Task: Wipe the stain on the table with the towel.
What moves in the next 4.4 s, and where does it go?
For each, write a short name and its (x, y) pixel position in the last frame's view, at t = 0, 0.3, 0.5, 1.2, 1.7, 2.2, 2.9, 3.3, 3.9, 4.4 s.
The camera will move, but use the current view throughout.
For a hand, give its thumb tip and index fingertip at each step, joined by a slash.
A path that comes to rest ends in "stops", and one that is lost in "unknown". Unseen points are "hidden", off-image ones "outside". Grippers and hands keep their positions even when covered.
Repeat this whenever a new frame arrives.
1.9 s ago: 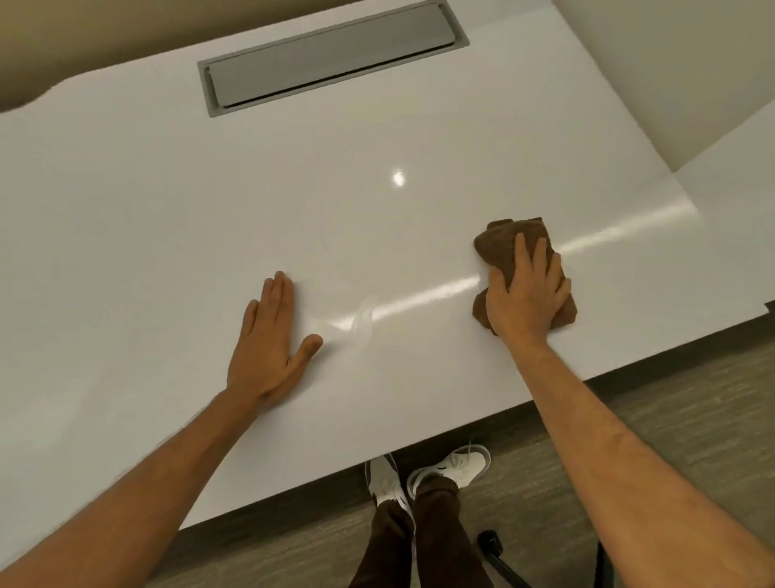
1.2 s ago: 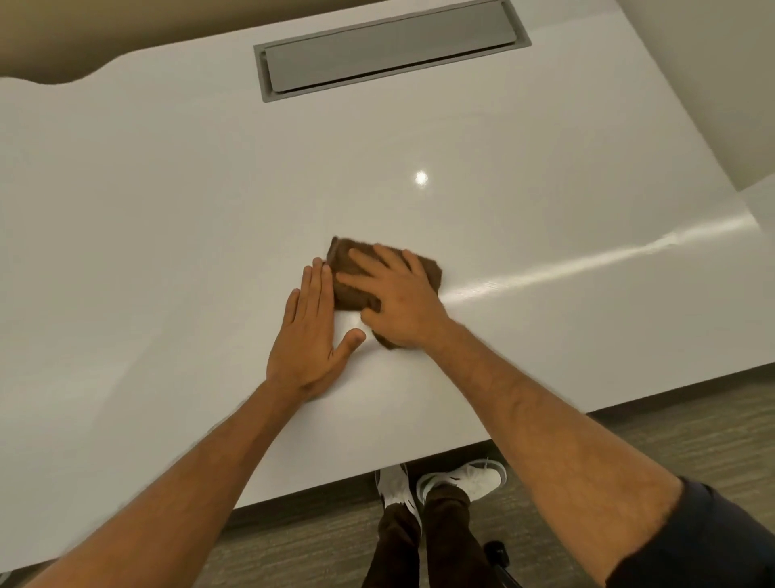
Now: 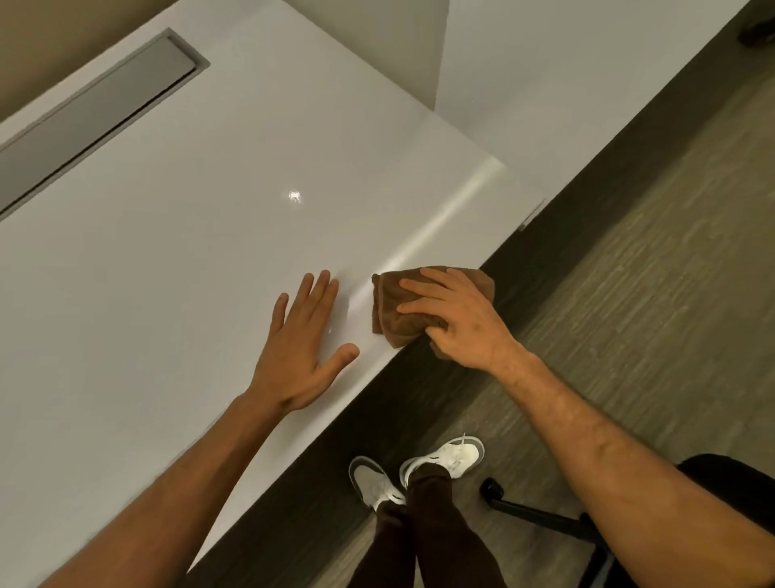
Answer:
brown towel: (426, 303) (532, 297) (572, 305) (548, 258) (503, 268) (511, 280) (482, 282) (442, 328) (456, 310) (408, 378)
left hand: (358, 340)/(336, 279) (452, 278)/(430, 225) (499, 246)/(484, 205) (503, 240)/(500, 203) (505, 243)/(505, 202) (502, 242)/(505, 202) (497, 238)/(503, 201) stops
right hand: (431, 325)/(407, 306) (539, 302)/(543, 266) (582, 304)/(582, 279) (544, 247)/(573, 222) (506, 255)/(527, 231) (525, 274)/(547, 255) (478, 282)/(501, 256) (439, 333)/(456, 305) (449, 310)/(477, 283) (407, 369)/(431, 341)

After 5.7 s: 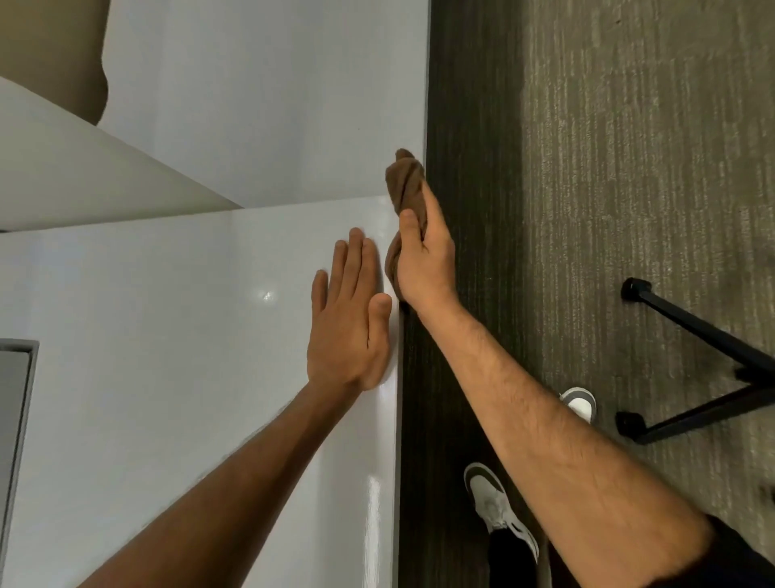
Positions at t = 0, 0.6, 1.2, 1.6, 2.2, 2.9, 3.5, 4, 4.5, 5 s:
brown towel: (406, 216) (405, 370) outside (403, 500) (411, 293) (414, 176) (334, 143) (283, 202) (311, 210) (285, 182)
left hand: (382, 288)/(364, 240) (382, 291)/(364, 239) (383, 290)/(361, 241) (386, 291)/(362, 242) (389, 290)/(366, 242) (330, 251)/(288, 246) (292, 222)/(239, 224) stops
right hand: (407, 212)/(418, 180) (400, 384)/(419, 337) outside/(420, 570) (403, 516)/(414, 464) (408, 299)/(415, 256) (417, 152)/(386, 129) (316, 147)/(293, 127) (281, 196)/(246, 196) (308, 206)/(274, 206) (280, 178)/(244, 169)

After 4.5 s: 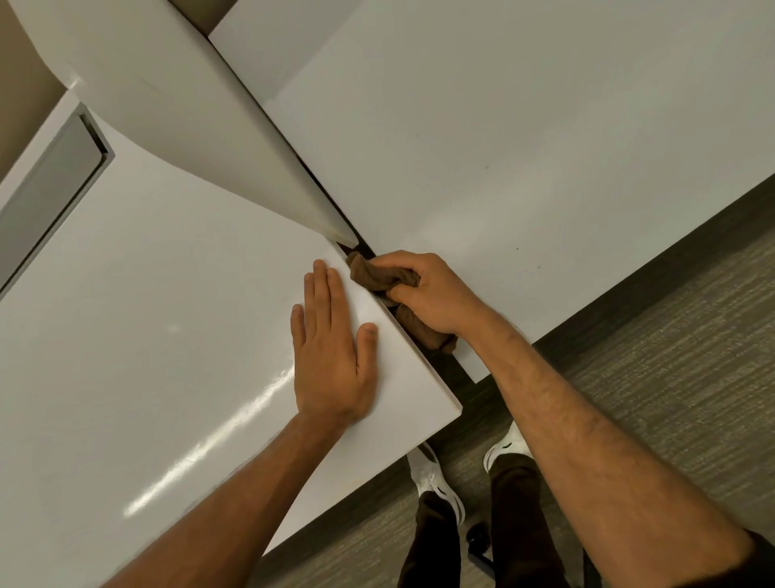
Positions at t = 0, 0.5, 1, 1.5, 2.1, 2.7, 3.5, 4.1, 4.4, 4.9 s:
brown towel: (397, 297) (397, 265) (397, 296) (426, 279) (413, 311) (466, 372) (400, 322) (450, 382) (418, 299) (375, 290)
right hand: (398, 291)/(372, 262) (396, 255)/(374, 221) (408, 299)/(373, 276) (429, 260)/(421, 227) (418, 306)/(381, 279) (465, 370)/(432, 350) (395, 319)/(380, 283) (443, 379)/(429, 339) (404, 276)/(390, 243) (375, 292)/(361, 258)

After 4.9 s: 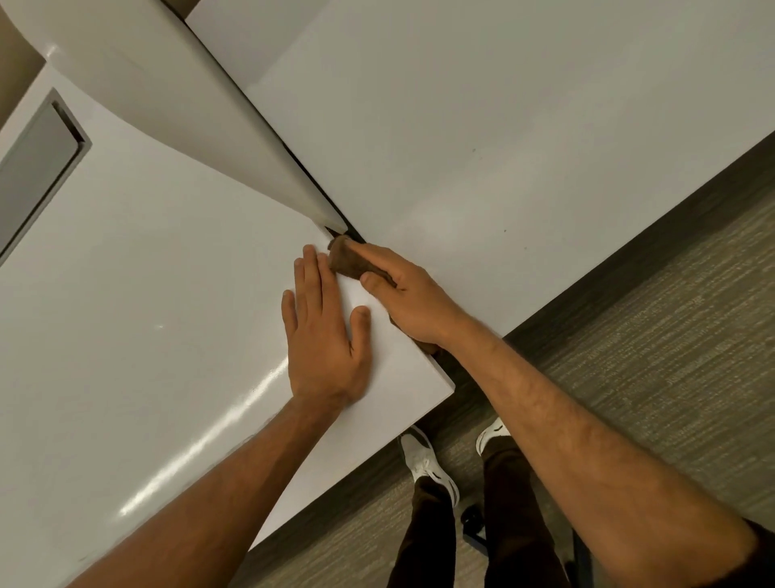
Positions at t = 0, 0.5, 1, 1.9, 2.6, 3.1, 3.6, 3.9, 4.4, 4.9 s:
brown towel: (366, 274) (417, 336) (472, 421) (339, 389) (246, 292) (125, 397) (233, 408) (234, 344) (156, 458) (135, 572)
left hand: (359, 300)/(318, 256) (356, 303)/(316, 257) (348, 306)/(313, 259) (161, 465)/(132, 417) (162, 458)/(129, 417) (107, 475)/(85, 431) (137, 506)/(111, 460) (147, 496)/(113, 456) (107, 507)/(101, 458) (106, 514)/(78, 476)
right hand: (367, 276)/(351, 242) (419, 370)/(407, 323) (475, 410)/(468, 366) (311, 413)/(324, 351) (217, 318)/(232, 259) (131, 441)/(98, 412) (246, 444)/(217, 398) (220, 374)/(217, 323) (168, 494)/(133, 470) outside/(125, 554)

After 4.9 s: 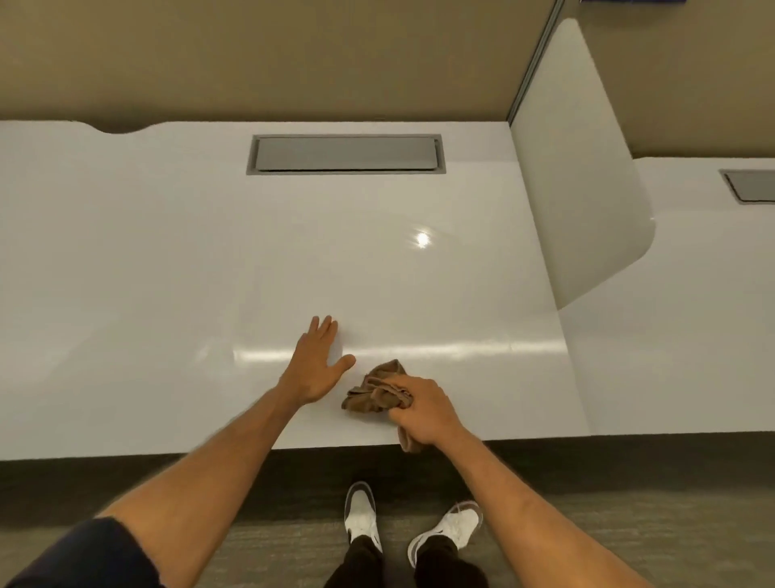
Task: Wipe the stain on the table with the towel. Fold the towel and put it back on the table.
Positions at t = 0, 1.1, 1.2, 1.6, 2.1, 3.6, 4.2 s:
brown towel: (385, 398) (434, 324) (418, 305) (366, 217) (363, 181) (357, 222) (378, 256)
left hand: (352, 355)/(334, 320) (411, 280)/(427, 261) (376, 257)/(391, 240) (290, 195)/(303, 182) (321, 201)/(289, 189) (132, 36)/(160, 41) (279, 134)/(284, 115)
right hand: (391, 409)/(379, 384) (461, 284)/(440, 252) (462, 251)/(453, 212) (495, 139)/(466, 148) (407, 5)/(369, 12) (520, 219)/(514, 216) (489, 223)/(485, 217)

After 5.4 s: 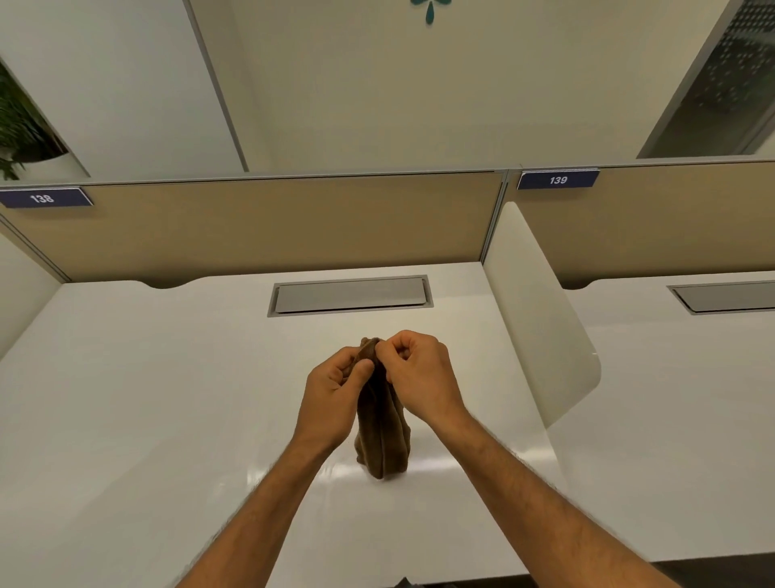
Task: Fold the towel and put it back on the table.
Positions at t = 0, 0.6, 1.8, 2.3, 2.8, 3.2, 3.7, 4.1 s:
brown towel: (383, 415) (364, 387) (388, 439) (383, 407) (385, 405) (386, 409) (379, 409) (362, 410)
left hand: (364, 355)/(377, 349) (290, 316)/(304, 309) (318, 505)/(330, 504) (325, 403)/(330, 395) (337, 398)/(339, 386) (341, 450)/(345, 440) (364, 430)/(363, 426) (368, 387)/(360, 365)
right hand: (381, 341)/(378, 355) (419, 388)/(418, 386) (456, 524)/(449, 523) (441, 400)/(435, 393) (431, 410)/(435, 396) (435, 450)/(432, 435) (421, 418)/(423, 406) (368, 425)/(365, 406)

